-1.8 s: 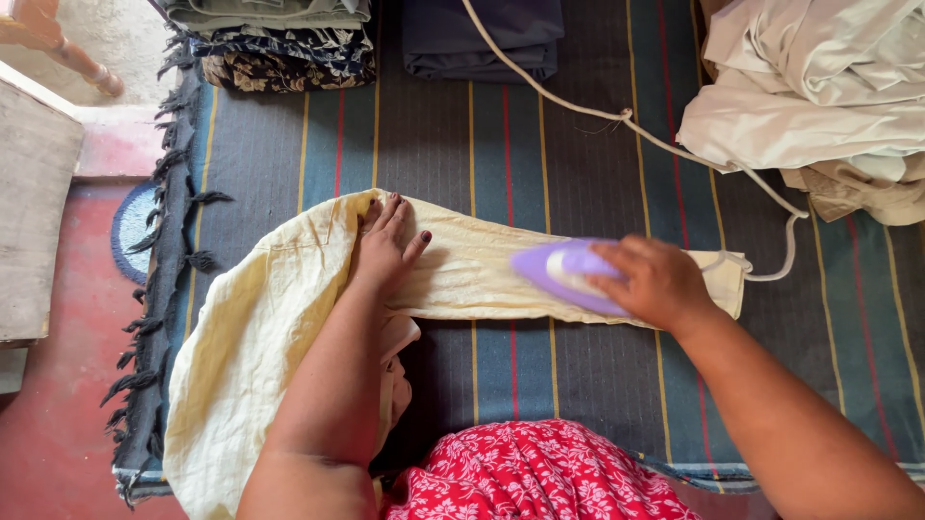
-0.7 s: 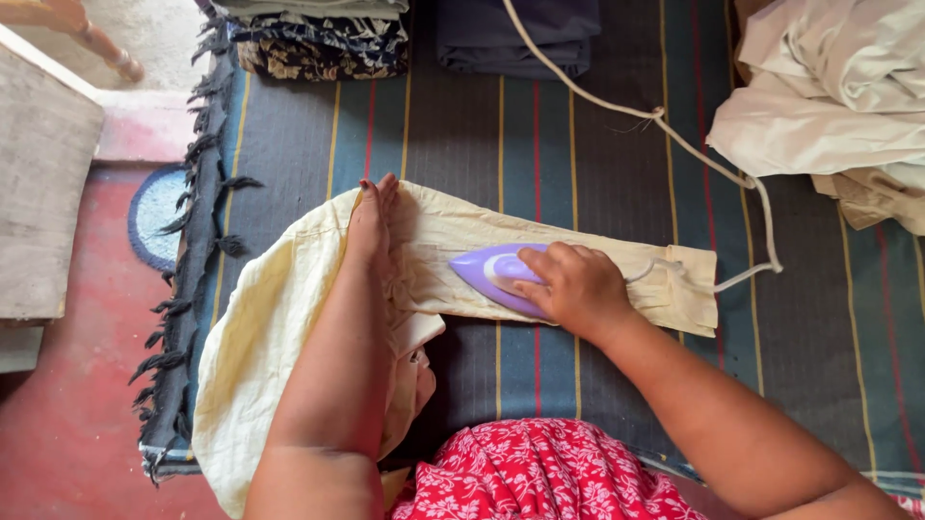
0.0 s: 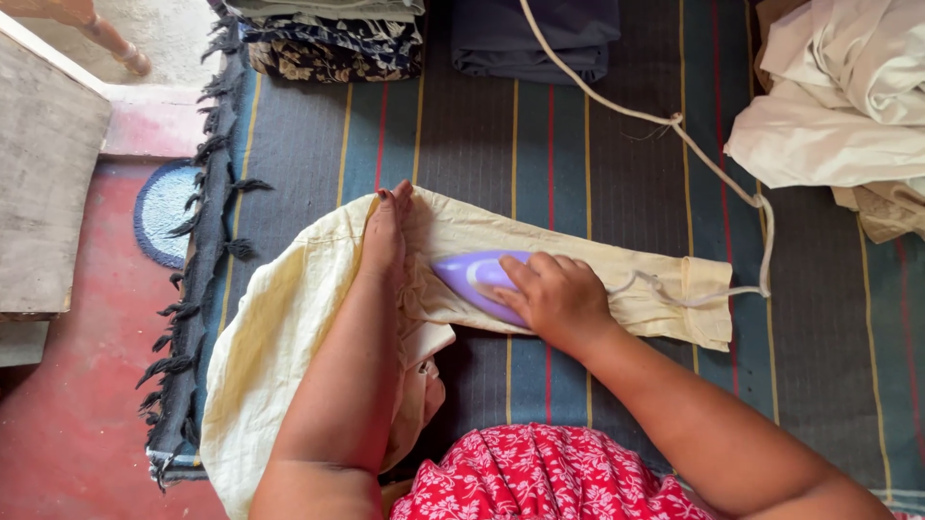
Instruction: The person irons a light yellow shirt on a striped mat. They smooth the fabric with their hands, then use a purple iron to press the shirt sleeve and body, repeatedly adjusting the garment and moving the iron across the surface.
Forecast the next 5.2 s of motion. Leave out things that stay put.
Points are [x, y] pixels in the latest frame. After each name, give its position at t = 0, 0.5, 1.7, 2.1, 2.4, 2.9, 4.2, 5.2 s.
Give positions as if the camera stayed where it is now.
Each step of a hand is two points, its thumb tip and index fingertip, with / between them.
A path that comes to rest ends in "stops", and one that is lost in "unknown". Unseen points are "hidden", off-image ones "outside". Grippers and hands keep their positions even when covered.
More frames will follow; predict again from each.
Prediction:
purple iron: [491, 283] [480, 254] [554, 314] [533, 247] [515, 217] [542, 219] stops
light yellow shirt: [344, 293] [342, 296] [349, 284] [351, 286] [349, 285] [353, 279] stops
right hand: [494, 294]/[506, 262] [476, 259]/[492, 222] [559, 330]/[577, 297] [533, 244]/[549, 213] [518, 226]/[520, 182] [691, 303]/[707, 277] [772, 302]/[794, 283] [776, 256]/[800, 248]

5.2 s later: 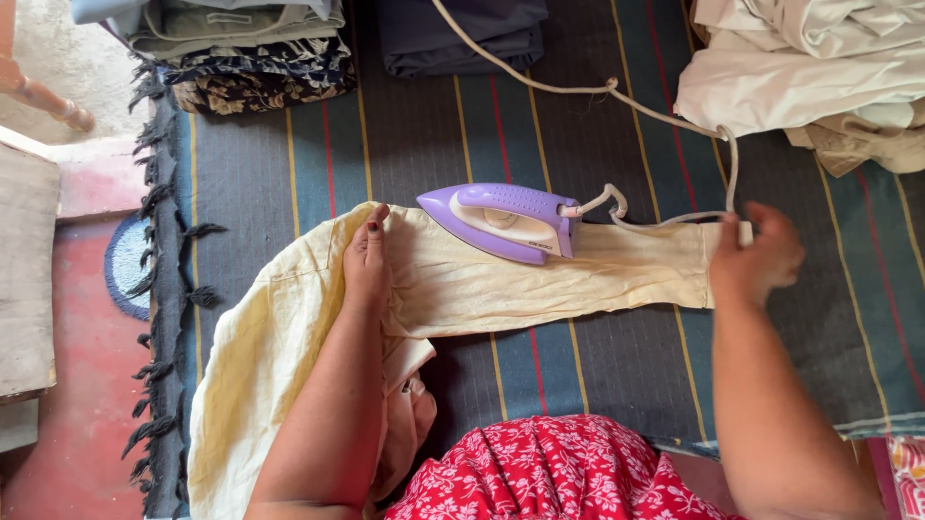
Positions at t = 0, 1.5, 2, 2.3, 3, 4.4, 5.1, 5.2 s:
purple iron: [502, 221] [537, 233] [541, 264] [466, 238] [505, 277] [595, 257] [707, 251] [746, 255]
light yellow shirt: [331, 308] [335, 318] [336, 318] [336, 320] [331, 322] [346, 343] [355, 336] [355, 334]
left hand: [373, 222]/[384, 208] [492, 345]/[488, 332] [455, 341]/[461, 335] [453, 342]/[459, 337] [450, 341]/[456, 336] [463, 331]/[450, 328] [458, 317]/[450, 318] [459, 317]/[451, 317]
right hand: [727, 221]/[746, 210] [555, 231]/[541, 204] [561, 266]/[548, 239] [480, 236]/[462, 211] [525, 284]/[507, 258] [609, 253]/[601, 227] [741, 251]/[726, 221] [782, 253]/[769, 222]

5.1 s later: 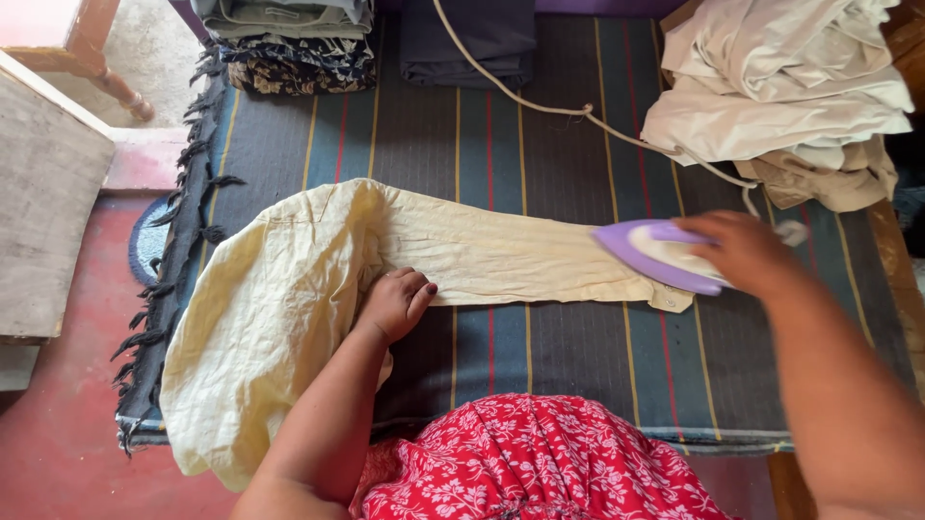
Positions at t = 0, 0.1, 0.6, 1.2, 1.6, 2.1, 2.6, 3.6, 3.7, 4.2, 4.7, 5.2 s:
purple iron: [665, 253] [700, 260] [627, 241] [578, 264] [529, 228] [496, 246] [504, 246] [431, 282] [428, 271] [419, 272] [408, 259] [429, 289]
left hand: [433, 288]/[426, 291] [433, 288]/[427, 291] [433, 289]/[426, 291] [429, 287]/[421, 290] [428, 286]/[420, 288] [410, 262]/[409, 263] [535, 238]/[512, 204] [439, 278]/[436, 263] [439, 265]/[436, 248] [424, 266]/[424, 252] [410, 245]/[409, 228] [434, 291]/[439, 274]
right hand: [692, 251]/[680, 224] [729, 256]/[719, 229] [653, 241]/[642, 217] [600, 261]/[580, 242] [540, 220]/[532, 193] [594, 258]/[603, 236] [615, 244]/[627, 220] [571, 303]/[586, 252] [582, 292]/[606, 239] [594, 281]/[621, 243] [588, 278]/[617, 245] [595, 298]/[621, 263]

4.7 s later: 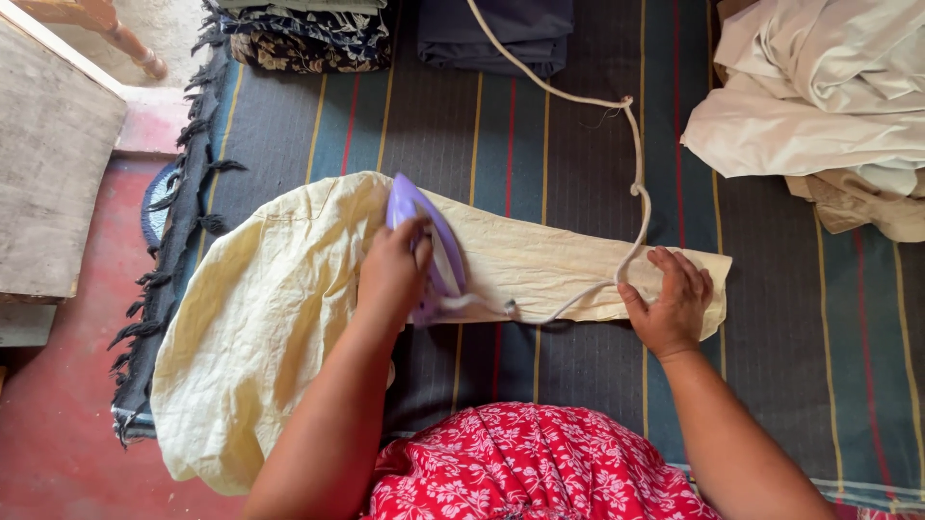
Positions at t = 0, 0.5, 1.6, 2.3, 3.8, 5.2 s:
purple iron: [425, 251] [445, 286] [477, 285] [490, 314] [498, 288] [417, 249]
light yellow shirt: [332, 280] [336, 278] [340, 283] [340, 292] [344, 288] [316, 290]
left hand: [427, 239]/[429, 220] [450, 293]/[457, 273] [481, 278]/[479, 245] [500, 311]/[502, 269] [512, 280]/[511, 243] [416, 227]/[403, 198]
right hand: [620, 285]/[656, 252] [624, 306]/[658, 271] [629, 303]/[667, 267] [635, 298]/[672, 264] [641, 297]/[674, 266] [665, 298]/[706, 272]

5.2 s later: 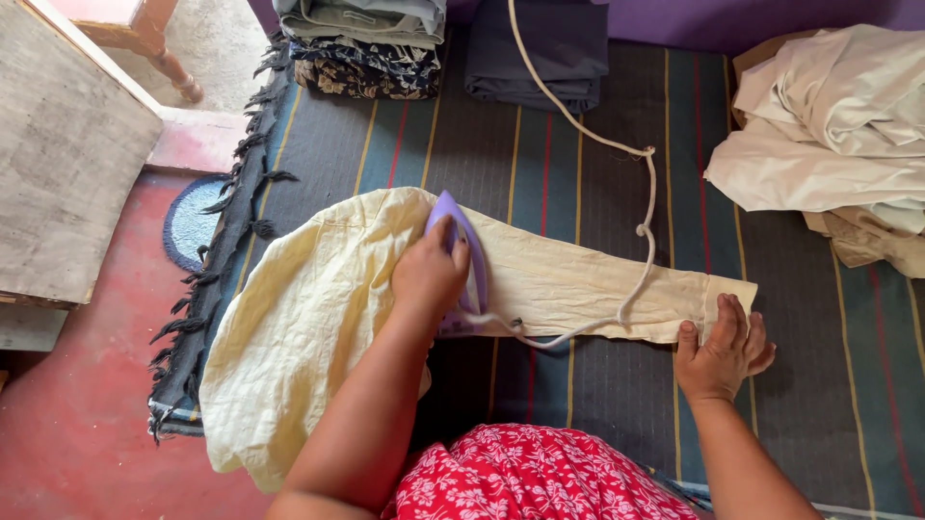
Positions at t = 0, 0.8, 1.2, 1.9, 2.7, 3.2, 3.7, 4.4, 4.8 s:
purple iron: [455, 264] [459, 255] [504, 299] [543, 312] [592, 317] [616, 294] [608, 296] [593, 323] [583, 278]
left hand: [461, 242]/[448, 215] [466, 234]/[452, 206] [517, 292]/[508, 257] [558, 316]/[558, 278] [618, 312]/[617, 276] [633, 278]/[618, 223] [479, 285]/[461, 255] [460, 285]/[451, 259] [482, 310]/[469, 274]
right hand: [684, 322]/[722, 299] [681, 324]/[719, 300] [657, 331]/[688, 299] [668, 328]/[704, 298] [672, 327]/[710, 299] [683, 326]/[721, 301] [635, 277]/[649, 263] [636, 332]/[623, 300] [613, 283]/[605, 247]

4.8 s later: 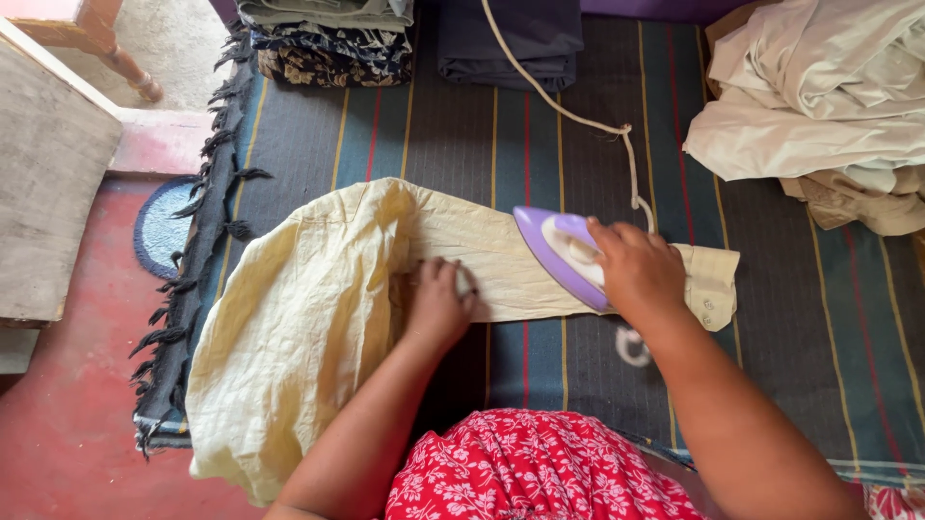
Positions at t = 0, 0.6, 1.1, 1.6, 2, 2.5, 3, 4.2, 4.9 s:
purple iron: [569, 256] [518, 260] [475, 220] [560, 274] [548, 233] [522, 262] [493, 248] [474, 223] [562, 310]
left hand: [471, 295]/[456, 260] [494, 340]/[497, 323] [493, 342]/[496, 321] [492, 340]/[494, 319] [494, 342]/[496, 319] [499, 340]/[489, 305] stops
right hand: [599, 259]/[589, 223] [544, 261]/[530, 235] [495, 210]/[480, 188] [587, 277]/[576, 251] [573, 226]/[561, 200] [552, 260]/[534, 237] [519, 247]/[501, 222] [495, 216]/[480, 189] [593, 322]/[582, 292]

